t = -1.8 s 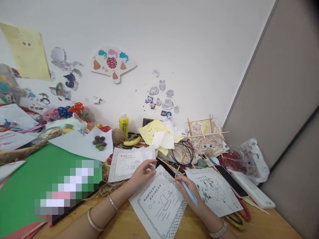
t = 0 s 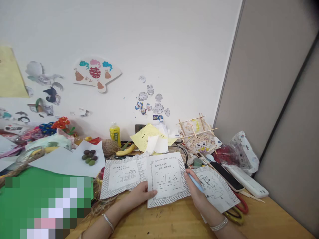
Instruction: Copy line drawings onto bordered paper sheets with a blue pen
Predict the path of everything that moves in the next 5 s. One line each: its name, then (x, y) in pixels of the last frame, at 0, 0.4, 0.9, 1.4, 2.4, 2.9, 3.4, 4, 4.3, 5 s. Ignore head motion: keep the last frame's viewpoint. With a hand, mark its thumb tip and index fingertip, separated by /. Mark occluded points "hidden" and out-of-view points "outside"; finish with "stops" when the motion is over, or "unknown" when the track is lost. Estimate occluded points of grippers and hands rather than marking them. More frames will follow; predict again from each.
bordered paper sheet with sailboat drawing: (167, 179) (168, 176) (167, 176) (167, 177) (167, 175) (168, 174) (170, 177) (170, 186) (168, 200) (160, 189)
light blue pen: (196, 183) (194, 182) (194, 183) (194, 183) (196, 183) (197, 183) (195, 184) (197, 182) (192, 186) (196, 190)
left hand: (160, 192)/(161, 189) (159, 188)/(159, 193) (158, 186)/(154, 195) (158, 186)/(151, 197) (156, 181)/(153, 188) (156, 184)/(154, 198) (161, 200)/(159, 205) (142, 170)/(158, 170) (144, 171)/(161, 175) (154, 184)/(155, 180)
right hand: (185, 172)/(183, 172) (186, 172)/(183, 172) (186, 172)/(183, 173) (186, 171)/(183, 172) (185, 174)/(184, 173) (187, 173)/(184, 170) (184, 175)/(181, 171) (186, 177)/(181, 173) (183, 178)/(181, 170) (184, 181)/(175, 180)

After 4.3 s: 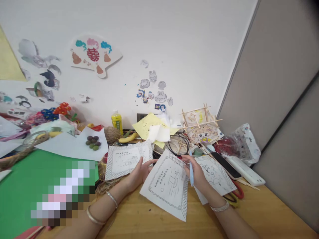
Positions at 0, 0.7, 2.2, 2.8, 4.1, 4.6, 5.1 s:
bordered paper sheet with sailboat drawing: (168, 184) (161, 174) (154, 174) stops
light blue pen: (191, 173) (196, 176) (186, 179) (185, 179) (186, 176) (183, 179) (183, 179)
left hand: (145, 157)/(162, 162) (155, 169)/(155, 166) (160, 190)/(169, 190) (159, 190)/(170, 193) (159, 190)/(171, 195) stops
right hand: (184, 166)/(181, 158) (185, 168)/(176, 167) (170, 180)/(175, 183) (173, 180)/(179, 187) (174, 178)/(180, 184) (171, 180)/(178, 189) (172, 180)/(178, 187)

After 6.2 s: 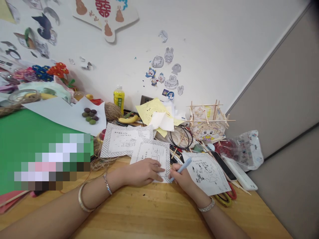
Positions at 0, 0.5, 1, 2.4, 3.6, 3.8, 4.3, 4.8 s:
left hand: (155, 178)/(165, 184) (157, 182)/(166, 185) (158, 181)/(165, 186) (158, 181)/(164, 188) (158, 183)/(166, 188) (158, 183)/(165, 189) (159, 183)/(162, 191) (158, 183)/(161, 190)

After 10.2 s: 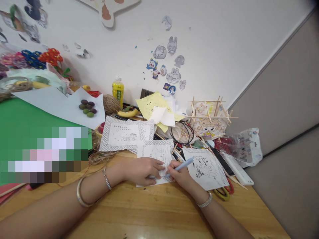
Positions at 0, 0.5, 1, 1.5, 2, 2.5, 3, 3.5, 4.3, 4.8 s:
left hand: (157, 182)/(157, 184) (157, 183)/(157, 186) (156, 183)/(158, 185) (156, 183)/(158, 184) (156, 184)/(158, 184) (156, 184)/(165, 181) (157, 184)/(166, 183) (157, 184)/(166, 182) (157, 187)/(168, 184) (157, 188)/(169, 180)

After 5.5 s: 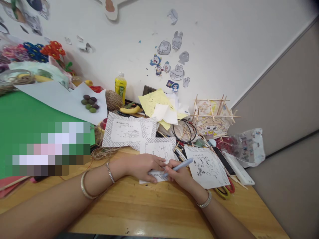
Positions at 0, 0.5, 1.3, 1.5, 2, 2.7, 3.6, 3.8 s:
left hand: (157, 185)/(170, 178) (158, 185)/(169, 179) (156, 187)/(169, 171) (159, 190)/(171, 175) (159, 191)/(172, 174) (159, 191)/(172, 174) (160, 191)/(170, 174) (158, 190)/(170, 175)

